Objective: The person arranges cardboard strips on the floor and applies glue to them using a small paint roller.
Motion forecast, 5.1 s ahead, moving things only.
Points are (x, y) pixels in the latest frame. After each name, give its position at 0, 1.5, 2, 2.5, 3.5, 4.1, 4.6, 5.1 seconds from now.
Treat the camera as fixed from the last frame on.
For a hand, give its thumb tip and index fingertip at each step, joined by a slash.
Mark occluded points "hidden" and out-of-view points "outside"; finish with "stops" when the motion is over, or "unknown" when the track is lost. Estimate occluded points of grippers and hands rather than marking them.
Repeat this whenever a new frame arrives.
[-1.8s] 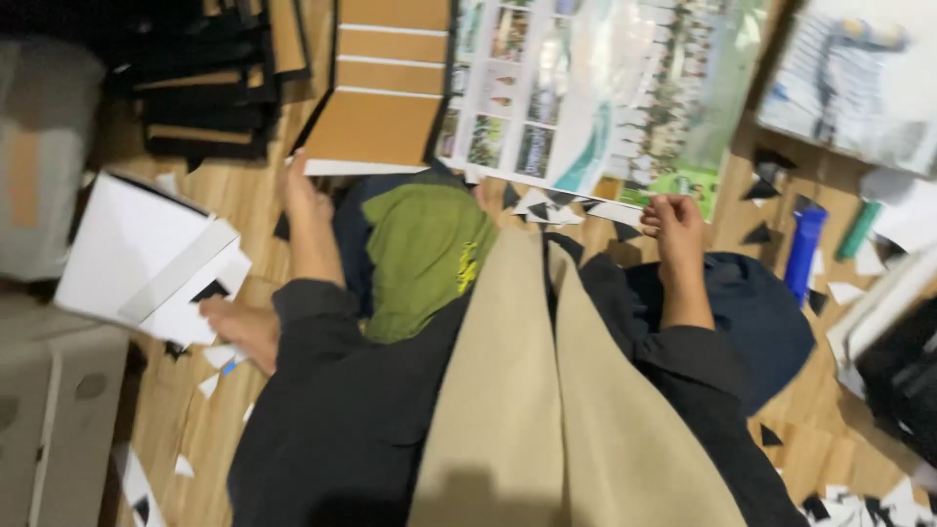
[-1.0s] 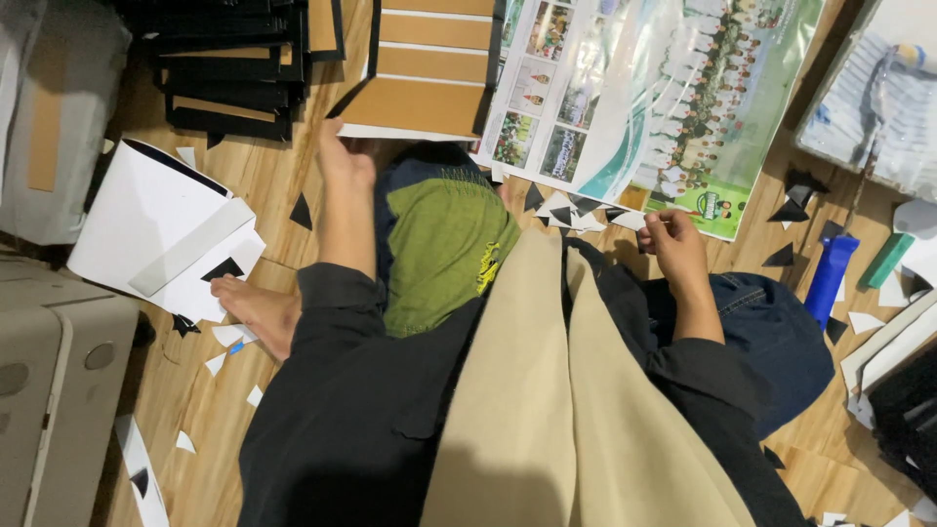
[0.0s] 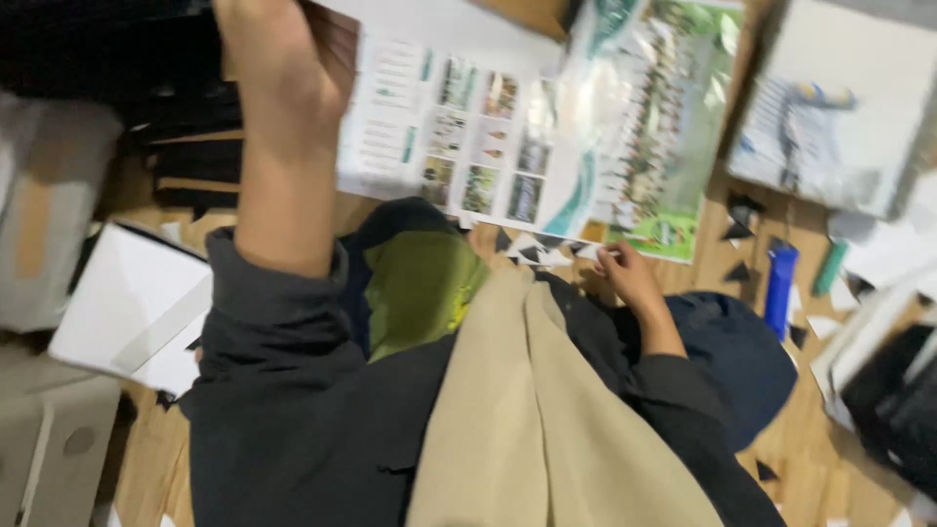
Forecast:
bundle of black-backed cardboard covers with white flaps: (900, 407) (900, 407) (900, 407) (900, 407) outside outside outside outside
right hand: (600, 252)/(602, 256) (588, 239)/(593, 248) (586, 236)/(595, 245) (582, 238)/(588, 245) (907, 458)/(880, 451) outside (902, 503)/(891, 486) outside

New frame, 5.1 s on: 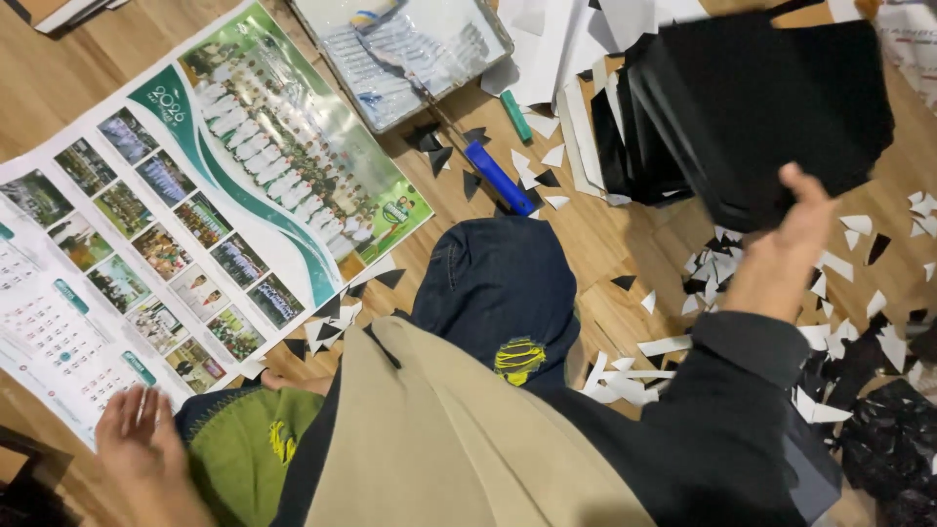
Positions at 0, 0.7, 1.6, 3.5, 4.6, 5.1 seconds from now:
bundle of black-backed cardboard covers with white flaps: (769, 114) (365, 317) (211, 252) (241, 184) (269, 190) (277, 191)
left hand: (118, 405)/(126, 395) (138, 332)/(90, 274) (54, 417)/outside unknown
right hand: (763, 233)/(787, 175) (491, 319)/(466, 312) (448, 195)/(412, 204) (362, 239)/(370, 227) (338, 299)/(362, 321) (360, 224)/(372, 197)

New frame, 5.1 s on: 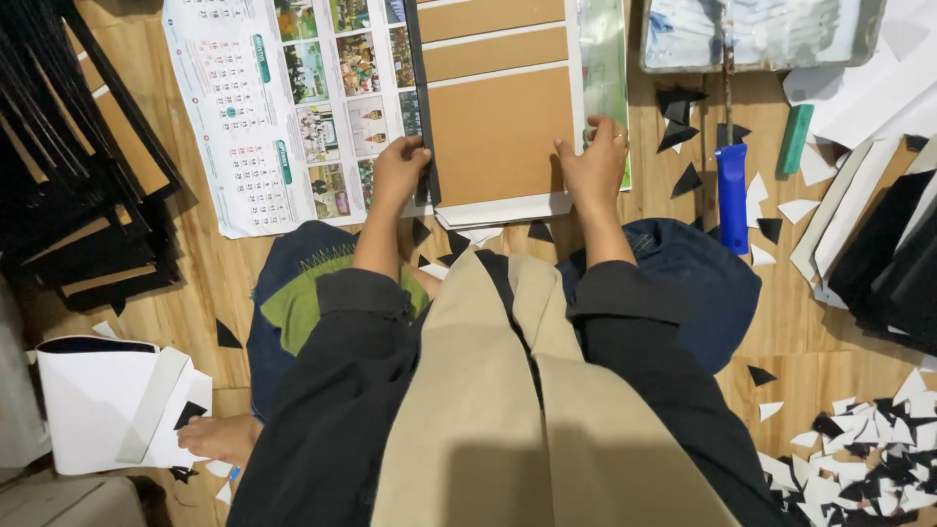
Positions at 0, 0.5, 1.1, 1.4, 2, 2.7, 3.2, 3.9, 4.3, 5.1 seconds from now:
right hand: (557, 147)/(588, 125) (541, 163)/(572, 132) (536, 167)/(561, 138) (539, 163)/(565, 137) (543, 164)/(576, 129) (539, 164)/(568, 133) (539, 163)/(564, 133) (537, 162)/(564, 133) (539, 157)/(564, 130) (540, 155)/(566, 132)

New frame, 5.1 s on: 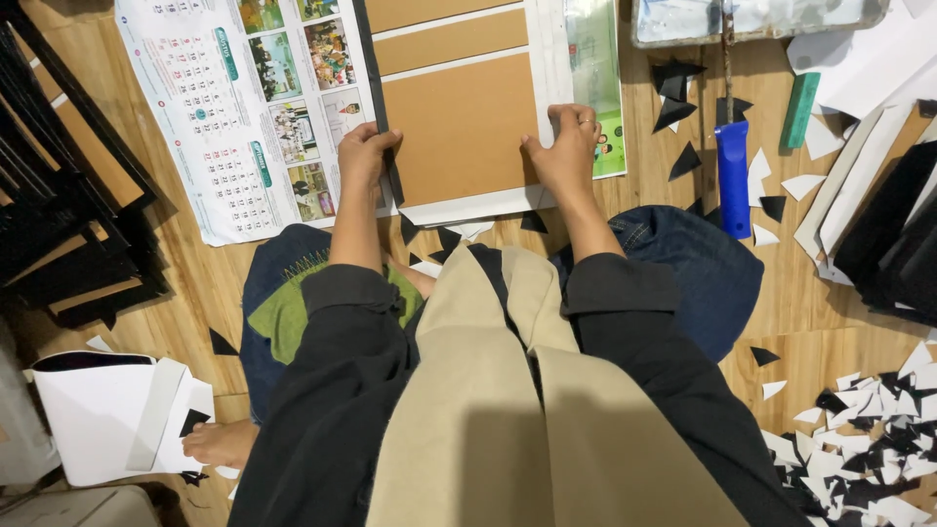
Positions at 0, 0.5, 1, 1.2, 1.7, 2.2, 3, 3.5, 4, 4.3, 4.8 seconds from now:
left hand: (402, 136)/(393, 128) (398, 136)/(386, 127) (390, 143)/(377, 134) (390, 143)/(377, 135) (390, 138)/(378, 131) (398, 131)/(381, 120) (388, 138)/(371, 125) (388, 139)/(372, 127) (390, 136)/(373, 119) (390, 141)/(373, 121) (386, 145)/(369, 122)

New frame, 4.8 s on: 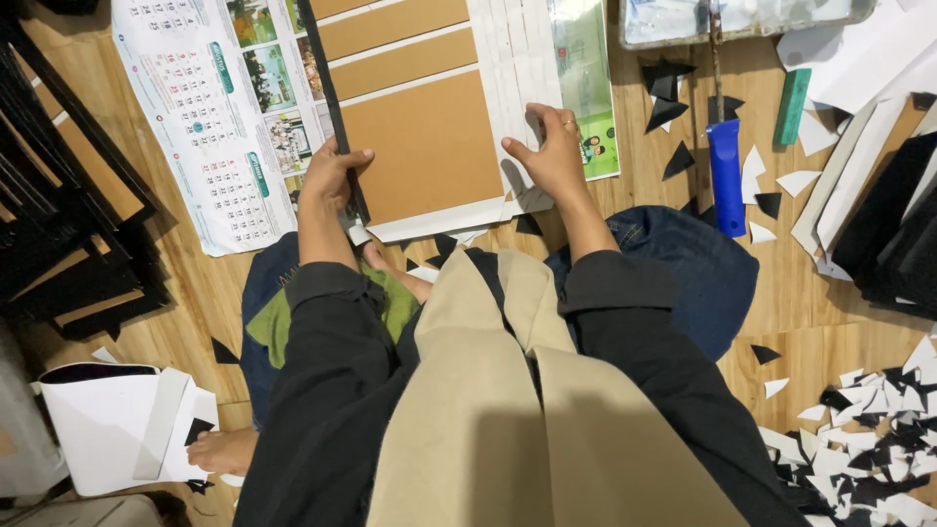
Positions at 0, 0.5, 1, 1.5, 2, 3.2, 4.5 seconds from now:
left hand: (379, 153)/(361, 131) (375, 159)/(358, 134) (372, 154)/(356, 131) (375, 153)/(358, 132) (371, 150)/(360, 134) (378, 149)/(366, 135) (502, 217)/(521, 233)
right hand: (503, 144)/(531, 108) (501, 146)/(528, 109) (504, 142)/(530, 112) (543, 125)/(550, 116) (549, 121)/(549, 123) (568, 114)/(567, 103) (541, 106)/(552, 95)

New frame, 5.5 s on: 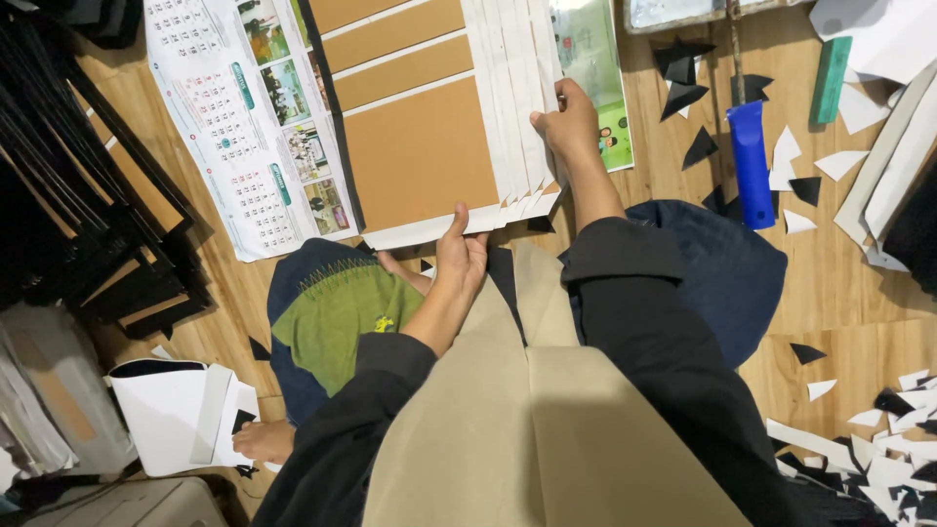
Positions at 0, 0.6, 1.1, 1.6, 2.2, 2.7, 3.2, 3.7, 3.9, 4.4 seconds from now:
bundle of black-backed cardboard covers with white flaps: (439, 70) (434, 69) (438, 68) (439, 68) (440, 68) (439, 66) (436, 67) (428, 71) (420, 74) (413, 69)
left hand: (459, 204)/(459, 196) (459, 202)/(458, 196) (460, 200)/(460, 195) (460, 198)/(461, 193) (463, 198)/(461, 192) (463, 198)/(467, 196) (460, 204)/(471, 200) (442, 198)/(439, 196) (436, 199)/(432, 197) (448, 206)/(459, 217)
right hand: (536, 117)/(544, 104) (533, 111)/(539, 97) (541, 111)/(546, 102) (569, 111)/(570, 95) (570, 115)/(569, 106) (559, 117)/(578, 108) (542, 110)/(550, 116) (522, 147)/(547, 108) (515, 148)/(540, 107) (513, 147)/(543, 109)

